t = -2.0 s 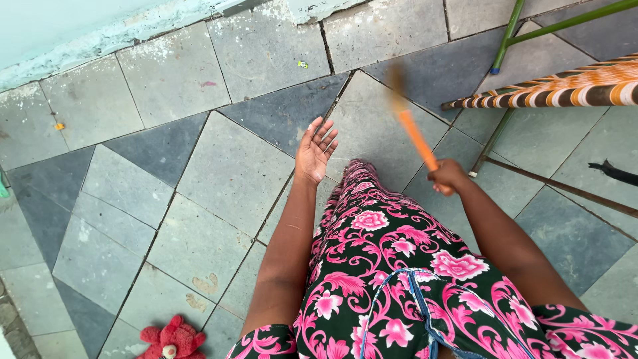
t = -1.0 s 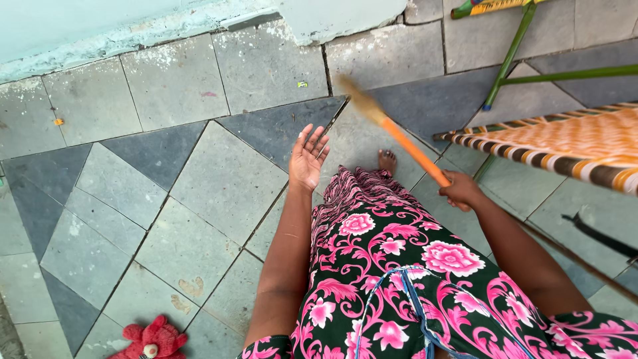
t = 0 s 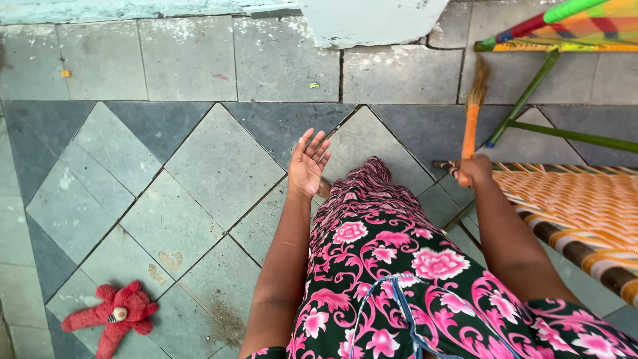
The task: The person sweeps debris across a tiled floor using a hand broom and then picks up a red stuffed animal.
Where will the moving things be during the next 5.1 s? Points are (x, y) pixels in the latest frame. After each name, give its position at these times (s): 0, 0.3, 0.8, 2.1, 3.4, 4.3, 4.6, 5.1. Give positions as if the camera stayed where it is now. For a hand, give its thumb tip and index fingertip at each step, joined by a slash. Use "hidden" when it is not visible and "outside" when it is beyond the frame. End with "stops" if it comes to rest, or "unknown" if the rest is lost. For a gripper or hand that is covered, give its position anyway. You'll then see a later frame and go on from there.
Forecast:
grass hand broom with orange handle: (472, 119) (402, 112) (407, 108) (358, 132) (330, 177) (375, 138) (360, 141) (373, 133)
left hand: (300, 140)/(312, 130) (296, 142)/(308, 131) (289, 146)/(300, 136) (283, 166)/(292, 154) (253, 185)/(262, 172) (245, 181)/(256, 168) (241, 182)/(251, 168) (257, 173)/(265, 160)
right hand: (455, 164)/(459, 165) (429, 168)/(429, 159) (404, 157)/(408, 154) (403, 171)/(402, 167) (395, 208)/(386, 192) (397, 198)/(401, 191) (382, 184)/(386, 182) (423, 140)/(420, 135)

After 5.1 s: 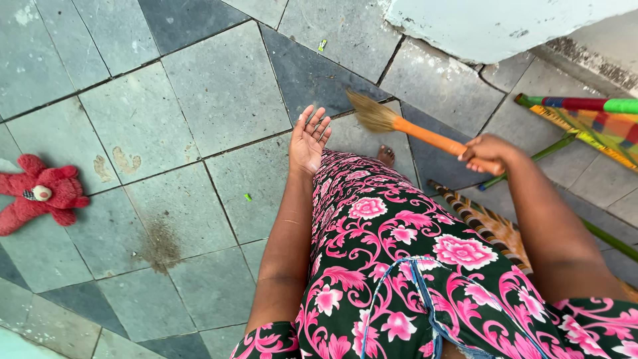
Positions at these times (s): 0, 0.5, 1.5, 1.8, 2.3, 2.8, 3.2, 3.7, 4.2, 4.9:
grass hand broom with orange handle: (413, 131) (427, 119) (439, 94) (443, 89) (412, 96) (452, 111) (435, 98) (400, 82) (388, 83) (421, 91)
left hand: (301, 116)/(311, 107) (315, 121)/(323, 110) (313, 123)/(319, 111) (314, 120)/(322, 109) (320, 121)/(328, 110) (316, 123)/(323, 112) (312, 122)/(320, 111) (309, 126)/(317, 115) (303, 139)/(310, 127) (292, 145)/(298, 132)
right hand: (458, 159)/(455, 153) (482, 145)/(481, 146) (487, 120)/(484, 128) (469, 132)/(473, 136) (429, 138)/(436, 141) (437, 132)/(441, 133) (433, 144)/(437, 145) (425, 141)/(428, 138) (417, 128)/(420, 127) (433, 147)/(436, 143)

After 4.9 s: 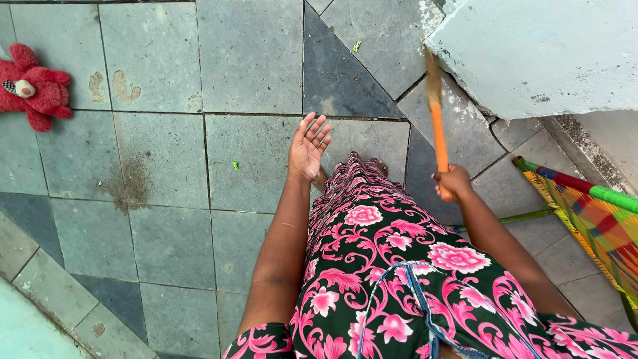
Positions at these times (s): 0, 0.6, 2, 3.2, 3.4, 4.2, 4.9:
grass hand broom with orange handle: (438, 119) (443, 122) (417, 158) (373, 134) (408, 146) (399, 148) (462, 169)
left hand: (302, 124)/(313, 114) (289, 126)/(301, 118) (281, 122)/(293, 113) (257, 132)/(269, 123) (260, 134)/(272, 125) (276, 120)/(289, 113) (284, 117)/(294, 110)
right hand: (430, 174)/(434, 172) (459, 188)/(464, 181) (426, 203)/(434, 201) (394, 191)/(397, 185) (395, 189)/(403, 190) (389, 187)/(396, 191) (442, 176)/(445, 178)

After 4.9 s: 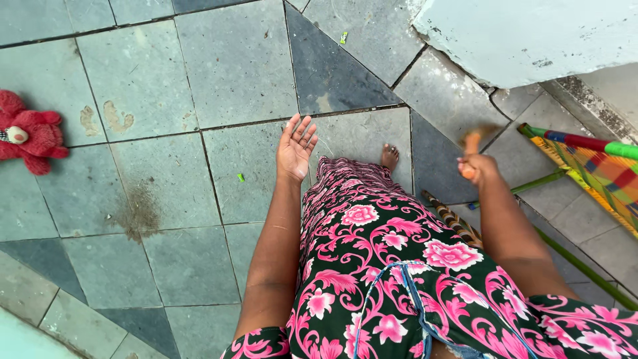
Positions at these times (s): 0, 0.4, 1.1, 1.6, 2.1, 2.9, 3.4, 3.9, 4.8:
grass hand broom with orange handle: (472, 147) (423, 91) (420, 82) (400, 85) (378, 100) (397, 97) (391, 88) (426, 68) (447, 99)
left hand: (288, 125)/(297, 115) (321, 116)/(329, 106) (322, 136)/(328, 124) (307, 148)/(312, 135) (298, 145)/(304, 132) (289, 153)/(294, 140) (320, 156)/(321, 142) (351, 158)/(350, 144) (348, 156)/(348, 142)
right hand: (452, 157)/(456, 158) (434, 152)/(436, 149) (425, 139)/(427, 135) (420, 140)/(421, 137) (411, 147)/(415, 147) (424, 152)/(424, 146) (453, 130)/(450, 124) (490, 111)/(493, 108) (512, 125)/(514, 119)

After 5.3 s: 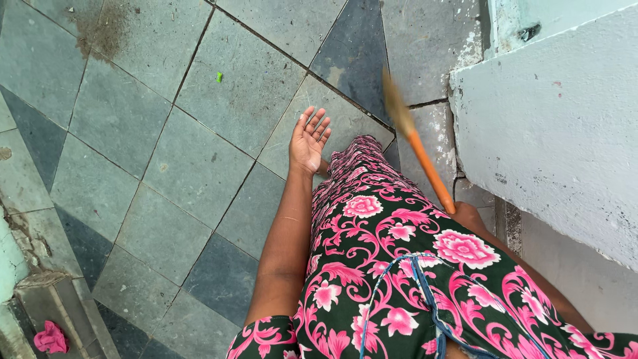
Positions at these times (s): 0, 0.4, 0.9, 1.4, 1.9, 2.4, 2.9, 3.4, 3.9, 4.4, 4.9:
grass hand broom with orange handle: (417, 144) (433, 97) (420, 124) (419, 135) (411, 131) (364, 133) (369, 103) (358, 89) (335, 148) (353, 125) (365, 121)
left hand: (302, 117)/(312, 107) (303, 116)/(314, 107) (298, 122)/(308, 112) (299, 121)/(309, 111) (292, 126)/(302, 116) (279, 137)/(287, 126) (273, 154)/(280, 142) (266, 160)/(273, 147) (258, 184)/(263, 171) (259, 178)/(264, 165) (267, 159)/(274, 146)
right hand: (439, 212)/(449, 207) (442, 188)/(447, 186) (442, 195)/(445, 193) (444, 195)/(448, 192) (447, 184)/(449, 178) (419, 174)/(416, 162) (420, 156)/(422, 145) (400, 143)/(404, 137) (389, 161)/(384, 150) (402, 153)/(401, 143) (413, 155)/(417, 149)

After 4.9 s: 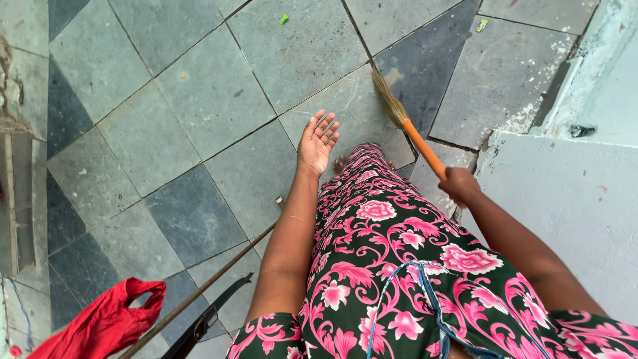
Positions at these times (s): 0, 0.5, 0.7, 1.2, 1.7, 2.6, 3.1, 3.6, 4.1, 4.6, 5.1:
grass hand broom with orange handle: (413, 133) (407, 134) (407, 115) (395, 95) (390, 102) (328, 98) (351, 73) (355, 103) (313, 117) (328, 54) (332, 49)
left hand: (312, 119)/(323, 111) (315, 99)/(326, 93) (311, 91)/(322, 85) (292, 80)/(305, 76) (277, 83)/(290, 78) (257, 92)/(269, 85) (246, 105)/(257, 97) (238, 108)/(249, 99) (243, 112)/(253, 103) (229, 114)/(237, 104) (218, 118)/(225, 107)
right hand: (441, 185)/(445, 181) (428, 189)/(436, 177) (431, 183)/(436, 180) (417, 163)/(424, 160) (413, 164)/(421, 161) (375, 152)/(381, 145) (376, 134)/(382, 124) (387, 151)/(389, 137) (367, 149)/(365, 137) (362, 109)/(370, 102) (359, 100)/(365, 96)

